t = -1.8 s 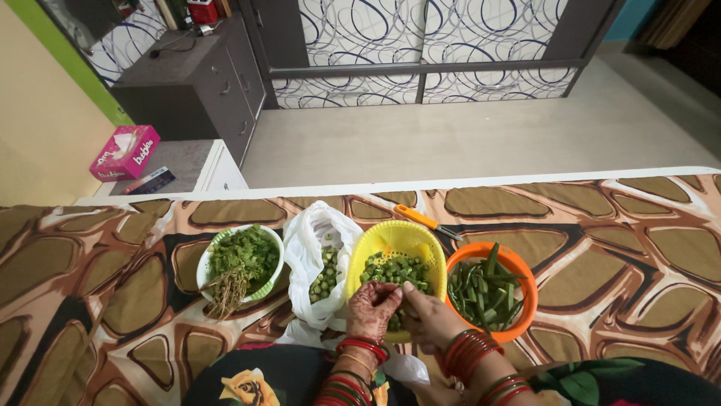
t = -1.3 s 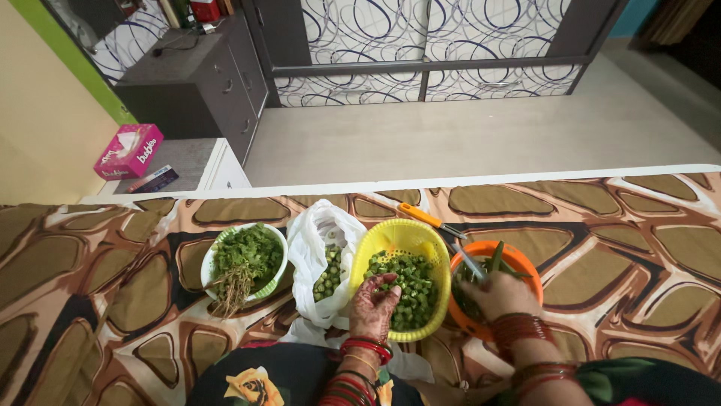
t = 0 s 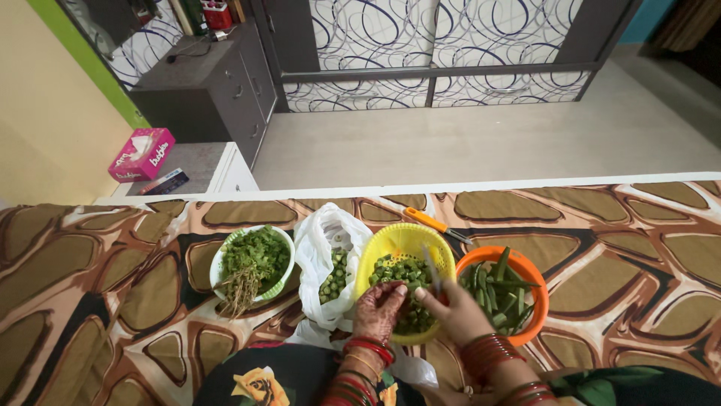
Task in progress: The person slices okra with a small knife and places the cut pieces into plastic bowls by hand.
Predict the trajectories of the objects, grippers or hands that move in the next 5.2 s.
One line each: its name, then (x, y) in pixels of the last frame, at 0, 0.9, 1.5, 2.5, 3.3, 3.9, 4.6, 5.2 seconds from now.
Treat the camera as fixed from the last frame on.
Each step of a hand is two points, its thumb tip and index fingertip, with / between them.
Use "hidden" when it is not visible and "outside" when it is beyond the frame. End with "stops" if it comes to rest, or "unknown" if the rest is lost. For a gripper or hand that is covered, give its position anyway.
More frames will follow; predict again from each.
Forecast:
small red-handled knife: (434, 274) (470, 263) (492, 257) hidden hidden hidden (471, 260) (457, 259)
right hand: (414, 291)/(430, 292) (424, 291)/(431, 325) (483, 281)/(498, 284) (428, 281)/(425, 311) (418, 288)/(419, 314) (417, 287)/(422, 318) (474, 275)/(476, 271) (467, 271)/(472, 272)

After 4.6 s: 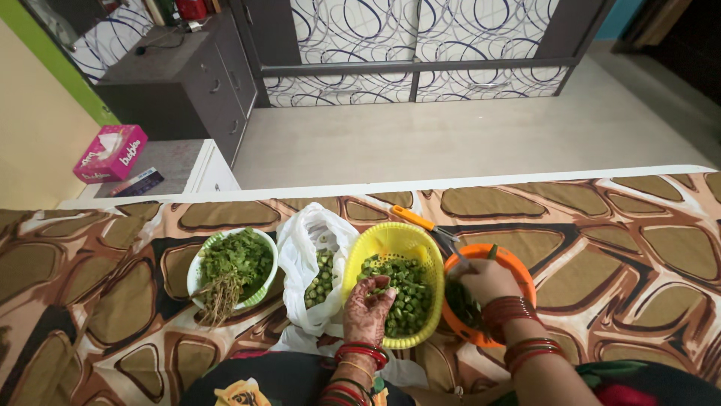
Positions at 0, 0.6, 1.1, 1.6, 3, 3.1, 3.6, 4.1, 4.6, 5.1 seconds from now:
small red-handled knife: (460, 258) (446, 258) (452, 242) (460, 264) (431, 267) hidden hidden hidden hidden hidden
right hand: (464, 274)/(465, 269) (456, 270)/(461, 270) (449, 265)/(451, 258) (466, 281)/(473, 277) (412, 291)/(428, 285) (421, 276)/(413, 304) (412, 281)/(422, 316) (404, 287)/(415, 319) stops

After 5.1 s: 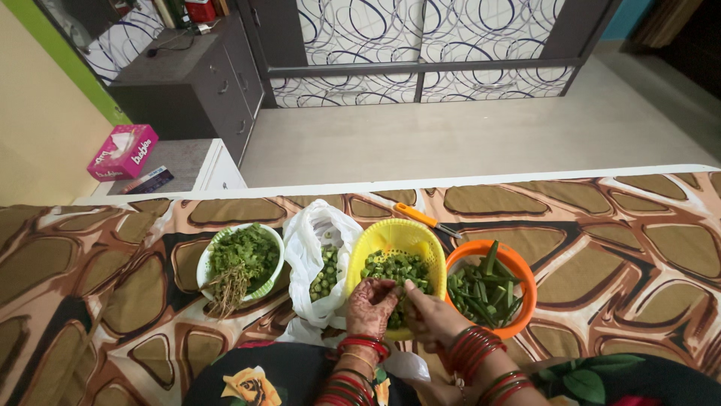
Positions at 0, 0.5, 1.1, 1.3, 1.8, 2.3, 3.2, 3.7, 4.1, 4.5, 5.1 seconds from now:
small red-handled knife: hidden (424, 278) (372, 271) (334, 273) (344, 282) (355, 291) (455, 268) (508, 255) (456, 246) (446, 254) (410, 264)
white plastic bag: (319, 264) (319, 264) (313, 262) (315, 257) (316, 249) (316, 260) (325, 260) stops
okra pod: hidden hidden hidden hidden hidden hidden hidden (495, 260) (424, 275) (418, 273) (403, 281)
left hand: (398, 292)/(392, 284) (300, 282)/(294, 271) (304, 275)/(292, 274) (296, 268)/(298, 267) (321, 269)/(323, 273) (303, 265)/(303, 273) (391, 275)/(389, 267) (387, 278)/(387, 269) (413, 284)/(412, 274) (405, 283)/(404, 272) (390, 282)/(386, 278)
right hand: (410, 283)/(420, 315) (427, 298)/(430, 297) (376, 300)/(381, 289) (334, 293)/(335, 287) (316, 299)/(319, 292) (362, 316)/(364, 306) (479, 295)/(495, 288) (490, 273)/(504, 262) (429, 282)/(428, 272) (412, 280)/(424, 285) (415, 285)/(408, 292)

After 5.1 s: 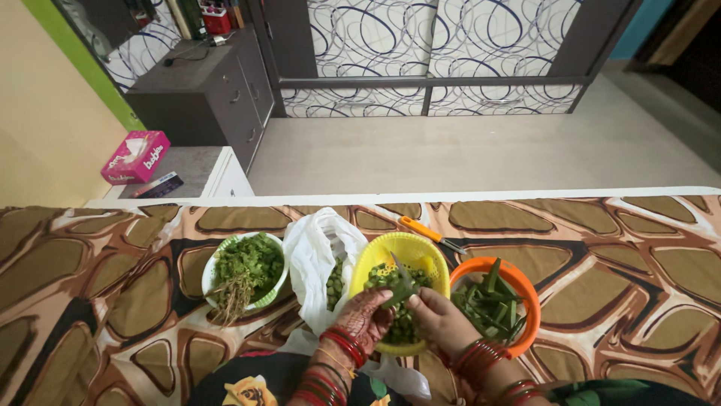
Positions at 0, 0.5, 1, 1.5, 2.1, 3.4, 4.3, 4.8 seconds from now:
small red-handled knife: (406, 277) hidden hidden hidden hidden (483, 256) (447, 263) (427, 268)
long okra pod: (493, 275) (493, 275) (493, 275) (493, 275) (493, 275) hidden (377, 273) (382, 277)
left hand: (386, 295)/(382, 291) (383, 296)/(380, 294) (386, 298)/(385, 297) (388, 300)/(389, 299) (389, 297)/(378, 284) (386, 301)/(383, 289) (370, 289)/(370, 281) (373, 297)/(370, 286)
right hand: (410, 299)/(403, 305) (410, 297)/(419, 323) (405, 300)/(411, 323) (403, 306)/(401, 321) (404, 303)/(396, 311) (482, 272)/(496, 276) (460, 329)/(458, 327) (448, 287)/(450, 287)

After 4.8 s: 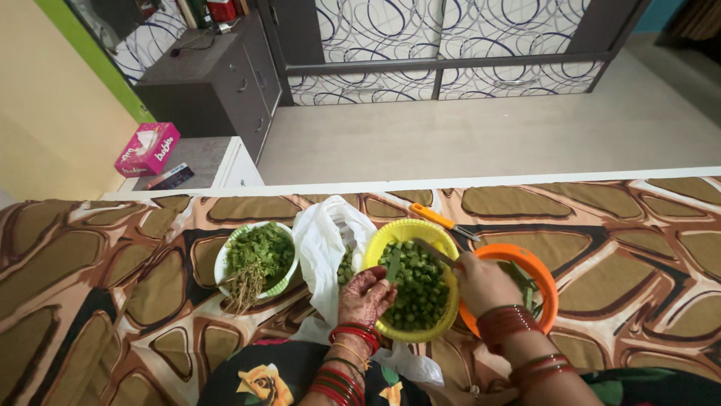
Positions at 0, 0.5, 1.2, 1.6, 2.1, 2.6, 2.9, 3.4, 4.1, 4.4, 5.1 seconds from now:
small red-handled knife: (439, 256) hidden hidden hidden hidden hidden (507, 256) (456, 273) hidden hidden hidden
long okra pod: (393, 265) (416, 283) (412, 286) (410, 287) (409, 288) hidden hidden hidden hidden hidden hidden
left hand: (384, 285)/(381, 274) (403, 286)/(400, 279) (405, 288)/(395, 287) (408, 288)/(398, 286) (412, 291)/(402, 286) (407, 296)/(398, 281) (408, 292)/(400, 280) (405, 282)/(411, 282) (401, 283)/(399, 279) (404, 286)/(402, 280) (406, 287)/(403, 281)
right hand: (461, 276)/(462, 276) (438, 273)/(442, 304) (426, 279)/(429, 310) (422, 281)/(429, 314) (420, 285)/(427, 317) (442, 280)/(456, 268) (507, 278)/(520, 273) (433, 273)/(433, 267) (431, 275)/(432, 305) (425, 278)/(429, 306) (423, 279)/(428, 311)

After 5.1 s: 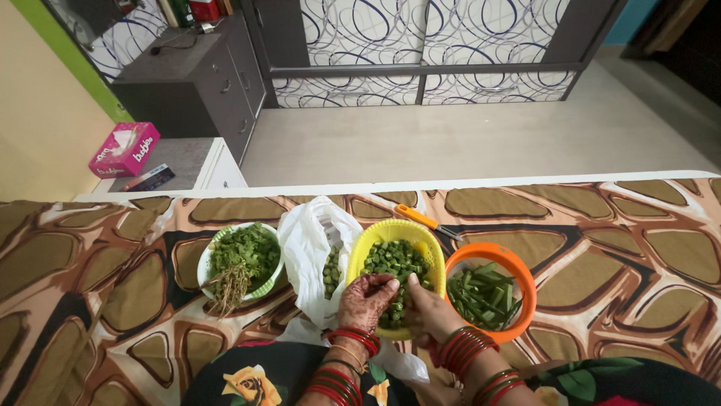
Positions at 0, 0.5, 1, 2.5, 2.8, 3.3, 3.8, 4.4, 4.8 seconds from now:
small red-handled knife: hidden hidden (419, 300) hidden hidden hidden hidden (463, 260) (442, 257)
right hand: (411, 277)/(416, 307) (405, 279)/(408, 310) (417, 277)/(423, 308) (409, 279)/(409, 301) (412, 274)/(414, 299) (406, 277)/(417, 307) (406, 277)/(412, 310) (461, 273)/(476, 276) (431, 279)/(454, 276)

